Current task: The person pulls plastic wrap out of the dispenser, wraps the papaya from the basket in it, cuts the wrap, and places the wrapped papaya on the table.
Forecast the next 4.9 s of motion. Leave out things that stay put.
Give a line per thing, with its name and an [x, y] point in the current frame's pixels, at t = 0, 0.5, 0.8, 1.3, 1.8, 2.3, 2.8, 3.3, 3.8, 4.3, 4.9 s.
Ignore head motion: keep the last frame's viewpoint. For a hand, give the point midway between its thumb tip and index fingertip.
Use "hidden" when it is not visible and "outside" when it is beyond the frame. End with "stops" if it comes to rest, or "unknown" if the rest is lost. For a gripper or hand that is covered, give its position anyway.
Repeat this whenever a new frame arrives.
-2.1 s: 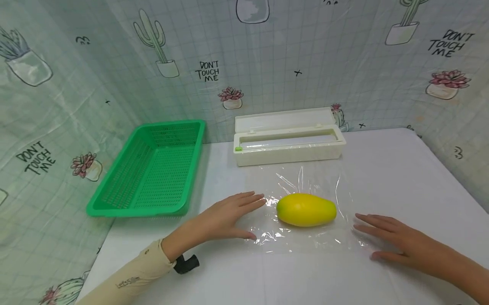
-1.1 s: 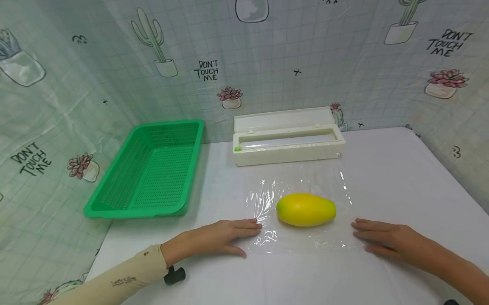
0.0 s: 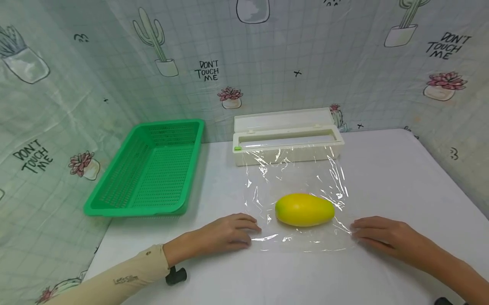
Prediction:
yellow papaya: [305, 210] [305, 210] [304, 208] [303, 192] [301, 182] [298, 172] [297, 166] stops
clear plastic wrap sheet: [300, 203] [301, 200] [300, 196] [299, 187] [296, 177] [292, 171] stops
left hand: [248, 247] [246, 230] [245, 217] [247, 186] [246, 165] [242, 161] [241, 159] [242, 159] [241, 162] [248, 173] [247, 183]
right hand: [356, 242] [361, 231] [356, 220] [355, 194] [345, 169] [336, 157] [333, 153] [332, 153] [334, 156] [336, 176] [335, 178]

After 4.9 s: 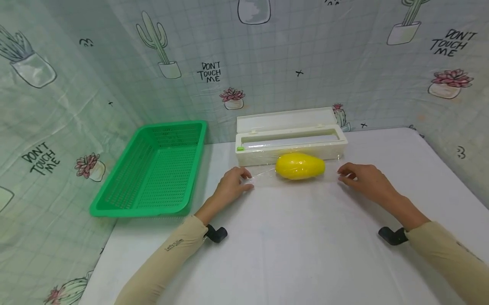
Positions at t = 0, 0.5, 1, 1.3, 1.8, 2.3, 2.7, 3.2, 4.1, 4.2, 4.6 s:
yellow papaya: [300, 167] [300, 167] [300, 167] [301, 166] [301, 165] [300, 166] [298, 166] [298, 168] [289, 166] stops
clear plastic wrap sheet: [294, 169] [295, 167] [295, 166] [298, 164] [300, 163] [299, 164] [297, 165] [293, 167] [266, 162] stops
left hand: [250, 183] [251, 170] [249, 170] [281, 166] [293, 166] [293, 168] [292, 166] [264, 150] [245, 146] stops
right hand: [339, 178] [335, 166] [335, 161] [317, 166] [308, 165] [305, 166] [303, 166] [306, 166] [264, 150] [257, 148] [237, 147]

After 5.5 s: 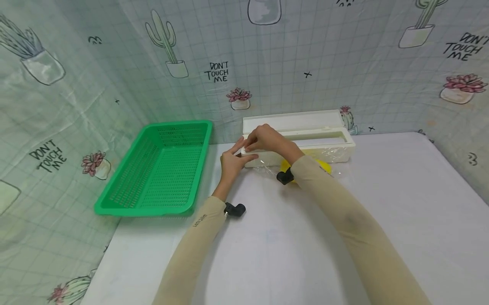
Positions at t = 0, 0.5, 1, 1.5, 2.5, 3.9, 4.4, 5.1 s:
clear plastic wrap sheet: [277, 167] [277, 167] [277, 167] [277, 167] [277, 167] [277, 167] [277, 167] [305, 168]
left hand: [250, 146] [251, 147] [250, 147] [250, 148] [250, 148] [251, 148] [249, 149] [256, 157]
right hand: [244, 149] [249, 149] [270, 148] [288, 147] [297, 146] [348, 145] [349, 145] [335, 151]

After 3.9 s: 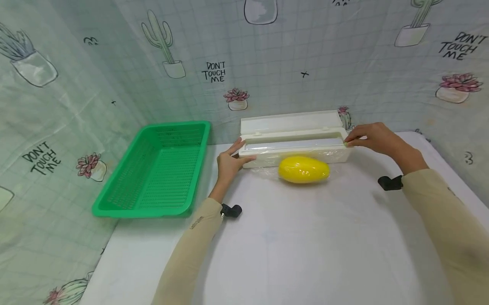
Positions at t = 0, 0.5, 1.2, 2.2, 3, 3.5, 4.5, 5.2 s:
yellow papaya: [304, 169] [304, 169] [304, 169] [304, 169] [303, 181] [295, 175] [295, 173] [292, 176]
clear plastic wrap sheet: [296, 166] [296, 166] [296, 166] [299, 176] [299, 179] [294, 176] stops
left hand: [248, 148] [247, 149] [253, 157] [261, 178] [267, 164] [279, 166] [283, 171] [283, 172]
right hand: [345, 144] [347, 144] [332, 151] [332, 177] [325, 171] [311, 169] [306, 175] [300, 173]

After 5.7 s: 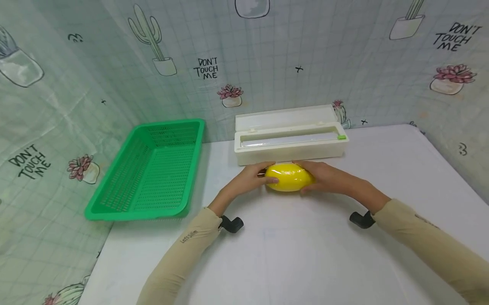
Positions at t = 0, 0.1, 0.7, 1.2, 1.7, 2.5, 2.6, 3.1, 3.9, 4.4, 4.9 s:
left hand: [276, 172] [277, 170] [285, 176] [278, 178] [281, 174] [280, 181] [281, 181] [280, 179] [277, 179] [281, 185] [285, 186]

